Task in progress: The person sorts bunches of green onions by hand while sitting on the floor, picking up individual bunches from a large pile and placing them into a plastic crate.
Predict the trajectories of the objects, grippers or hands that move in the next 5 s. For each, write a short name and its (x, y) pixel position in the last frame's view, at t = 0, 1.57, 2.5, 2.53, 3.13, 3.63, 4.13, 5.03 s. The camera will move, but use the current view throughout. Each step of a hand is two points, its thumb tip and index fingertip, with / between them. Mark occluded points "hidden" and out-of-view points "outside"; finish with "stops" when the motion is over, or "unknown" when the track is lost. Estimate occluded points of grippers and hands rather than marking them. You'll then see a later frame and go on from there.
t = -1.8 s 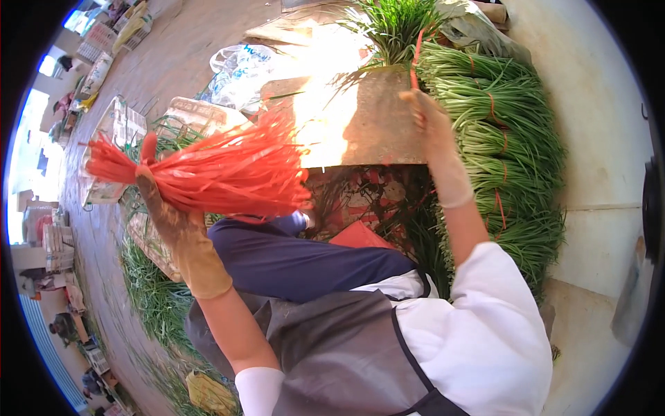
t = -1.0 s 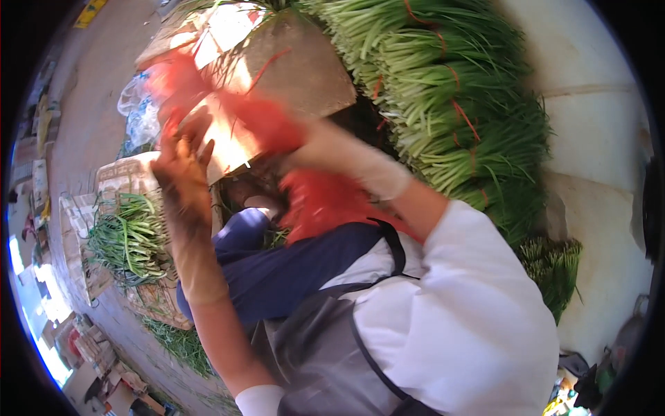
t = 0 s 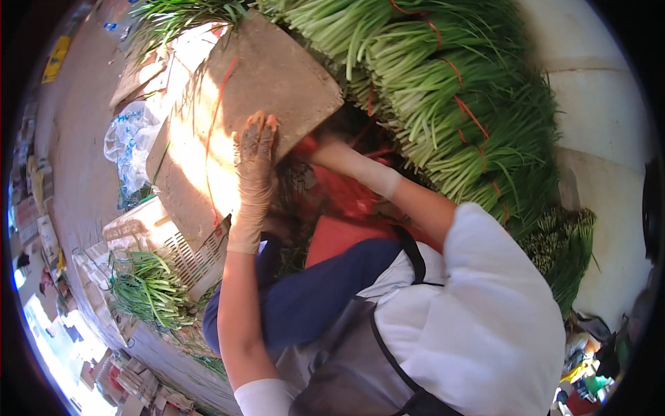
bundle of red plastic ties: (335, 179) (274, 264) hidden hidden hidden hidden hidden hidden
small bunch of green onions: hidden hidden (226, 356) (226, 356) (237, 391) (241, 375) (209, 341) (219, 355)
left hand: (273, 152)/(271, 120) (239, 403)/(228, 393) (224, 352)/(227, 345) (225, 354)/(228, 347) (235, 390)/(235, 385) (237, 375)/(234, 366) (221, 337)/(226, 331) (223, 356)/(223, 348)
right hand: (297, 160)/(295, 137) (246, 233)/(230, 220) (237, 348)/(234, 342) (240, 347)/(236, 342) (250, 353)/(251, 346) (196, 314)/(194, 306) (227, 338)/(237, 334) (268, 246)/(268, 242)

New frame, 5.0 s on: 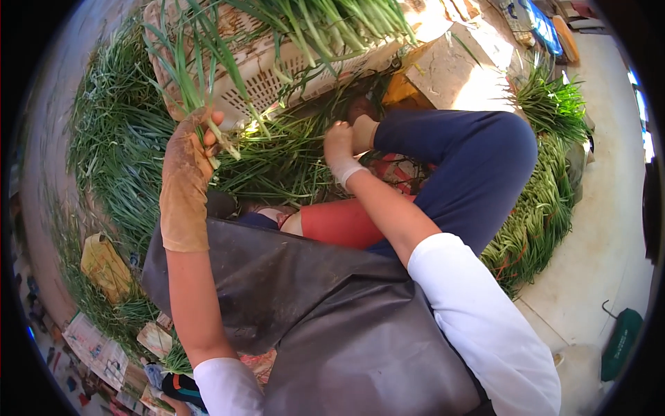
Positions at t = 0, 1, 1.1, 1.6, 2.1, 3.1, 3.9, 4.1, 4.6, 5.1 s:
small bunch of green onions: (193, 102) (195, 100) (189, 101) (113, 134) (61, 240) (142, 246) (228, 109) (220, 123) (230, 116) (233, 110)
left hand: (202, 109)/(208, 107) (208, 113)/(213, 111) (205, 111)/(207, 109) (122, 125)/(131, 119) (61, 262)/(68, 212) (158, 253)/(169, 226) (251, 118)/(250, 123) (235, 124)/(241, 125) (250, 117)/(251, 119) (263, 127)/(266, 134)
right hand: (336, 137)/(337, 135) (227, 123)/(226, 130) (228, 117)/(225, 123) (281, 169)/(283, 174) (283, 190)/(285, 190) (255, 126)/(275, 103) (271, 128)/(277, 128) (285, 141)/(288, 146) (266, 136)/(275, 133) (266, 157)/(279, 151)

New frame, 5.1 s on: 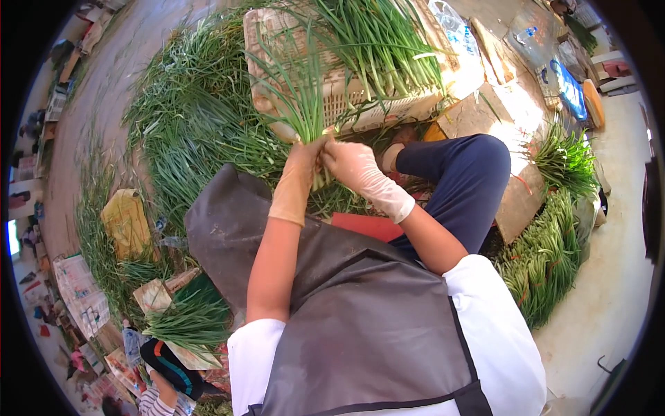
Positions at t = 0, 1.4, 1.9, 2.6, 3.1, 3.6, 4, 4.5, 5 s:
small bunch of green onions: (308, 116) (301, 113) (225, 106) (303, 117) (262, 118) (260, 117) (199, 59) (204, 93) (286, 92)
left hand: (326, 136)/(326, 143) (326, 129)/(326, 119) (240, 125)/(250, 116) (321, 125)/(322, 130) (284, 131)/(280, 128) (273, 133)/(278, 132) (206, 71)/(222, 61) (206, 79)/(217, 74) (307, 99)/(309, 102)
right hand: (324, 157)/(333, 158) (334, 142)/(342, 153) (364, 158)/(372, 161) (329, 140)/(332, 145) (332, 152)/(338, 137) (353, 150)/(345, 155) (414, 35)/(424, 31) (331, 140)/(344, 135) (343, 123)/(347, 126)

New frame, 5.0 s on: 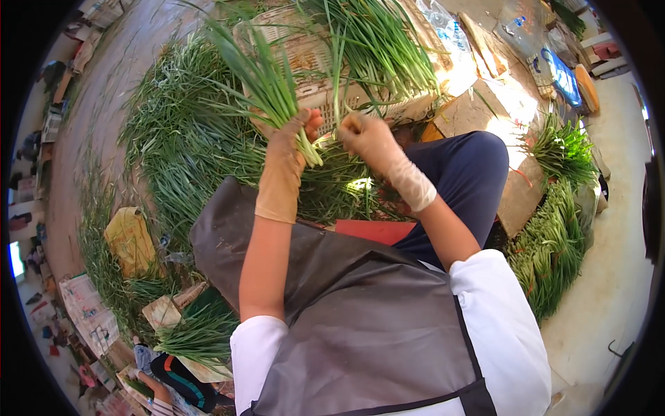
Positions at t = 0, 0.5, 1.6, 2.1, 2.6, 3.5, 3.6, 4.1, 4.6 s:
small bunch of green onions: (279, 104) (220, 108) (273, 135) (286, 136) (229, 120) (285, 107) (264, 116) (229, 127) (292, 116)
left hand: (301, 110)/(303, 112) (225, 117)/(247, 107) (298, 138)/(303, 138) (310, 143)/(316, 140) (254, 115)/(254, 105) (304, 109)/(306, 110) (292, 113)/(294, 114) (253, 128)/(255, 127) (316, 122)/(314, 119)
right hand: (338, 131)/(342, 133) (358, 98)/(373, 106) (321, 146)/(321, 161) (322, 148)/(323, 150) (356, 134)/(361, 133) (339, 123)/(338, 130) (345, 137)/(351, 136) (334, 168)/(336, 174) (336, 132)/(337, 134)

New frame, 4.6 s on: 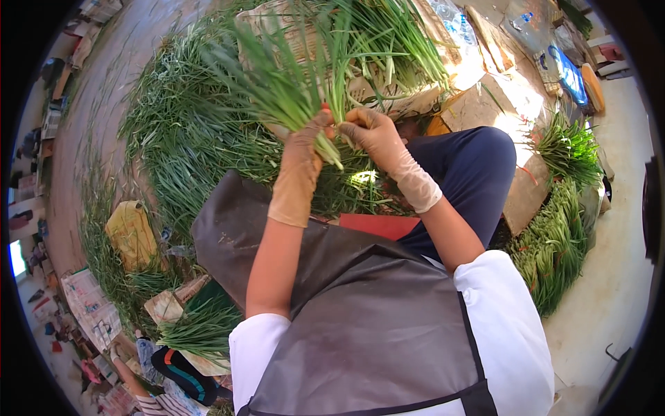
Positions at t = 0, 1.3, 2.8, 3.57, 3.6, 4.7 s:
small bunch of green onions: (295, 108) (261, 113) (205, 110) (276, 65) (270, 67) (278, 124)
left hand: (320, 115)/(319, 112) (275, 117)/(285, 118) (226, 102)/(229, 100) (293, 80)/(280, 79) (297, 75)/(278, 73) (321, 138)/(324, 140)
right hand: (342, 126)/(342, 127) (305, 151)/(295, 132) (349, 178)/(357, 169) (340, 105)/(337, 107) (343, 105)/(339, 105) (330, 147)/(333, 141)

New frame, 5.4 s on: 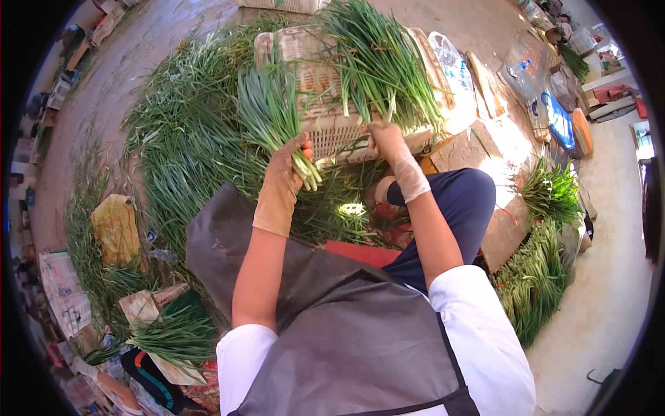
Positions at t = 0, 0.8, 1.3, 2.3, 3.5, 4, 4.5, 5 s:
small bunch of green onions: (279, 130) (229, 144) (263, 119) (279, 141) (309, 141) (233, 102) (290, 128) (283, 134)
left hand: (298, 136)/(302, 136) (254, 143)/(252, 140) (295, 119)/(296, 120) (290, 148)/(295, 147) (325, 152)/(329, 148) (247, 91)/(254, 87) (320, 136)/(318, 133) (306, 138)/(309, 140)
right hand: (366, 122)/(359, 131) (344, 217)/(352, 216) (342, 131)/(341, 135) (378, 161)/(381, 160) (337, 146)/(347, 150) (343, 191)/(351, 193) (345, 128)/(339, 127) (338, 171)/(340, 166)

